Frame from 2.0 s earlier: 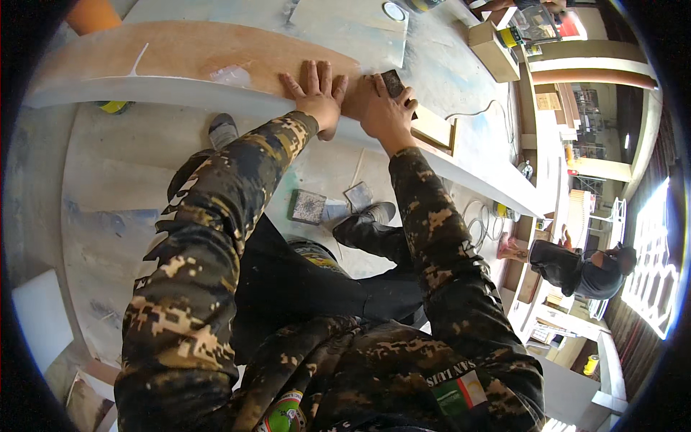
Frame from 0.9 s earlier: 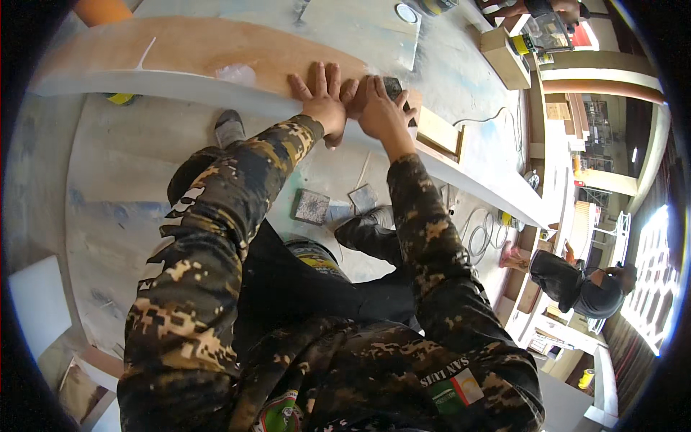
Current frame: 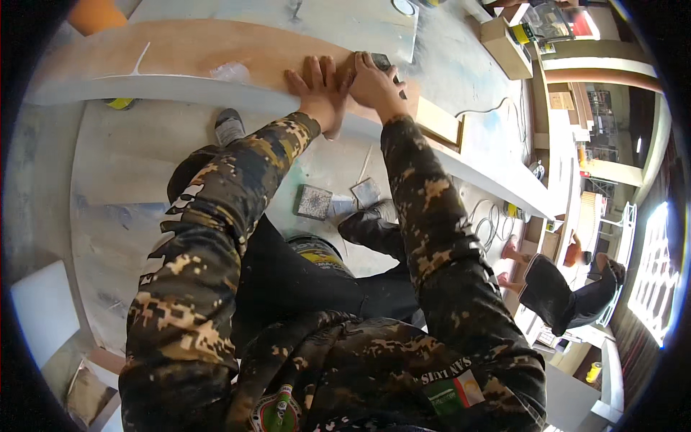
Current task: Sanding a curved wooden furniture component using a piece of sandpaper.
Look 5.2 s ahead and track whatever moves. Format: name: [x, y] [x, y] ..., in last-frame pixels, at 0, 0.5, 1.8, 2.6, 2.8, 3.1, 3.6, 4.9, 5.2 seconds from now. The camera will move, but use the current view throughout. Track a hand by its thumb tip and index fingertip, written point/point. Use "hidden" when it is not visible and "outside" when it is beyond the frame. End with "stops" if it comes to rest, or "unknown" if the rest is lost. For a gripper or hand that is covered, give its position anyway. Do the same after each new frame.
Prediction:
dark folded sandpaper: [381, 69] [371, 84] [385, 71] [388, 74] [374, 77] [369, 78] [415, 93] [405, 84] [391, 102]
left hand: [324, 133]/[345, 68] [332, 110]/[336, 68] [350, 118]/[344, 68] [349, 117]/[346, 68] [338, 112]/[337, 67] [345, 116]/[340, 67] [344, 114]/[343, 67] [340, 69]/[318, 37] [329, 67]/[305, 37]
right hand: [351, 82]/[356, 54] [344, 97]/[347, 69] [356, 85]/[359, 60] [357, 82]/[364, 60] [347, 90]/[351, 62] [346, 88]/[350, 62] [387, 100]/[395, 77] [372, 87]/[385, 64] [369, 119]/[373, 87]

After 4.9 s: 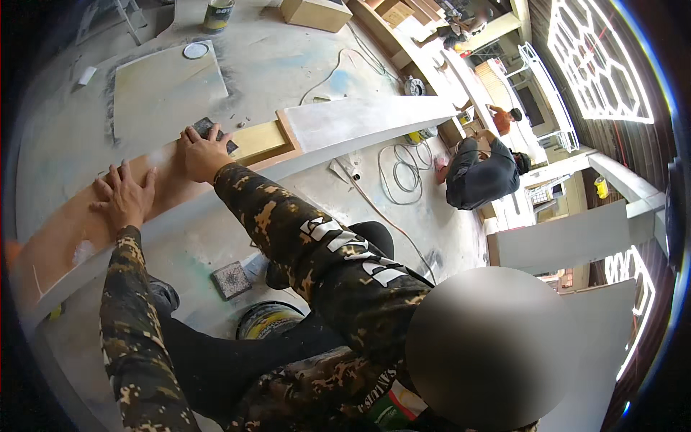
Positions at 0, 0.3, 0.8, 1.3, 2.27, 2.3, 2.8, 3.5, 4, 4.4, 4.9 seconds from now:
dark folded sandpaper: [211, 134] [210, 160] [216, 146] [221, 126] [218, 151] [217, 152] [218, 124] [230, 127] [204, 154] [205, 142] [210, 165]
right hand: [186, 162]/[184, 132] [203, 190]/[187, 161] [208, 173]/[193, 147] [210, 157]/[197, 129] [204, 179]/[193, 149] [205, 179]/[194, 148] [200, 159]/[195, 132] [206, 154]/[207, 123] [187, 179]/[186, 148] [190, 174]/[182, 142] [227, 162]/[206, 134]

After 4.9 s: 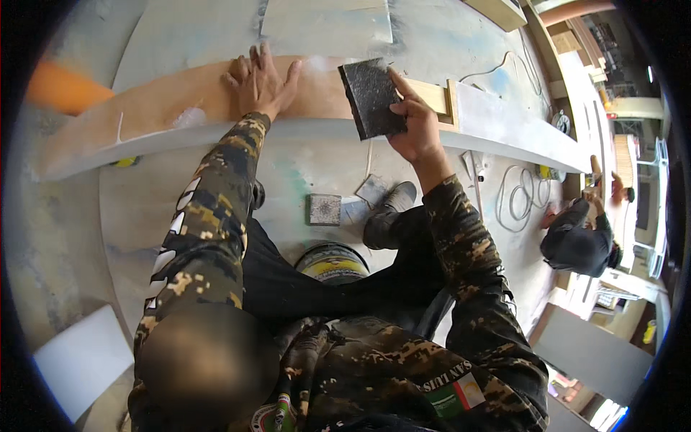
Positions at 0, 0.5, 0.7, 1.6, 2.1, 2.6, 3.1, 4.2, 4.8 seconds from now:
dark folded sandpaper: [373, 98] [345, 91] [355, 75] [328, 84] [325, 73] [325, 71] [327, 90] [325, 77] [319, 85]
left hand: [296, 66]/[267, 47] [357, 81]/[352, 72] [360, 79]/[337, 59] [321, 95]/[343, 72] [323, 86]/[339, 61] [329, 80]/[336, 58] [324, 101]/[341, 73] [328, 95]/[340, 66] [311, 99]/[337, 71]
right hand: [393, 104]/[380, 67] [364, 103]/[367, 73] [364, 99]/[371, 69] [373, 138]/[381, 88] stops

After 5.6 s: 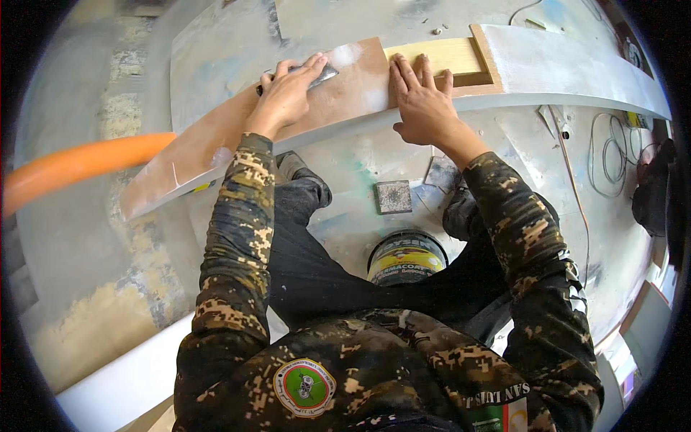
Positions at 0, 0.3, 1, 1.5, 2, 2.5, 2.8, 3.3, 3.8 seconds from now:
dark folded sandpaper: [301, 77] [316, 74] [333, 70] [329, 75] [345, 87] [328, 74] [337, 76] [318, 67] [324, 67]
left hand: [304, 92]/[326, 60] [307, 94]/[338, 60] [333, 84]/[346, 55] [336, 87]/[341, 53] [341, 100]/[355, 61] [337, 94]/[349, 58] [337, 94]/[351, 59] [333, 89]/[345, 52] [344, 87]/[349, 53]

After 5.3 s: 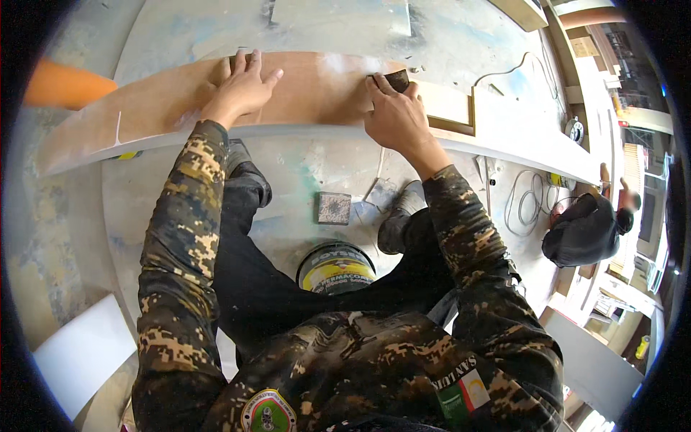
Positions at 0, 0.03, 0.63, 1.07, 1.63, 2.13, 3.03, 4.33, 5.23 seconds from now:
dark folded sandpaper: [394, 85] [394, 82] [384, 82] [396, 73] [386, 78] [391, 73] [359, 89] [401, 70] [445, 69]
right hand: [378, 107]/[374, 80] [380, 104]/[375, 77] [365, 92]/[369, 66] [366, 91]/[376, 63] [358, 97]/[364, 70] [363, 91]/[372, 63] [350, 104]/[356, 70] [366, 87]/[377, 58] [429, 53]/[435, 45]

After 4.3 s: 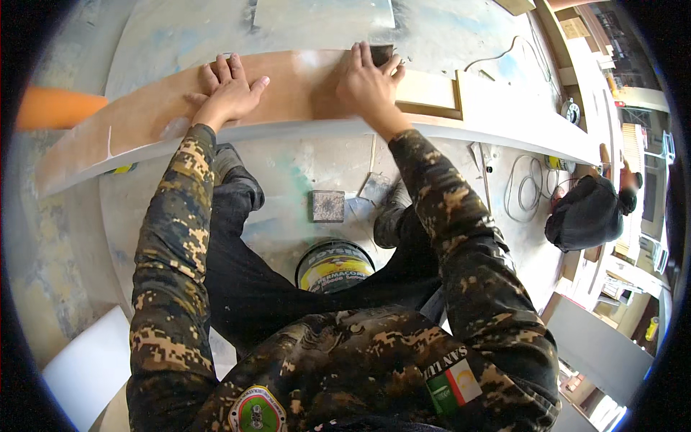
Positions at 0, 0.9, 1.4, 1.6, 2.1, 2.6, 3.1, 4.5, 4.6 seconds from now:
dark folded sandpaper: [378, 59] [424, 54] [469, 85] [457, 70] [378, 82] [395, 59] [301, 83] [182, 147] [163, 146]
right hand: [344, 80]/[352, 49] [405, 39]/[412, 30] [472, 56]/[473, 47] [445, 73]/[454, 52] [364, 107]/[363, 77] [359, 84]/[359, 63] [314, 60]/[285, 49] [273, 64]/[289, 45] [270, 66]/[285, 48]

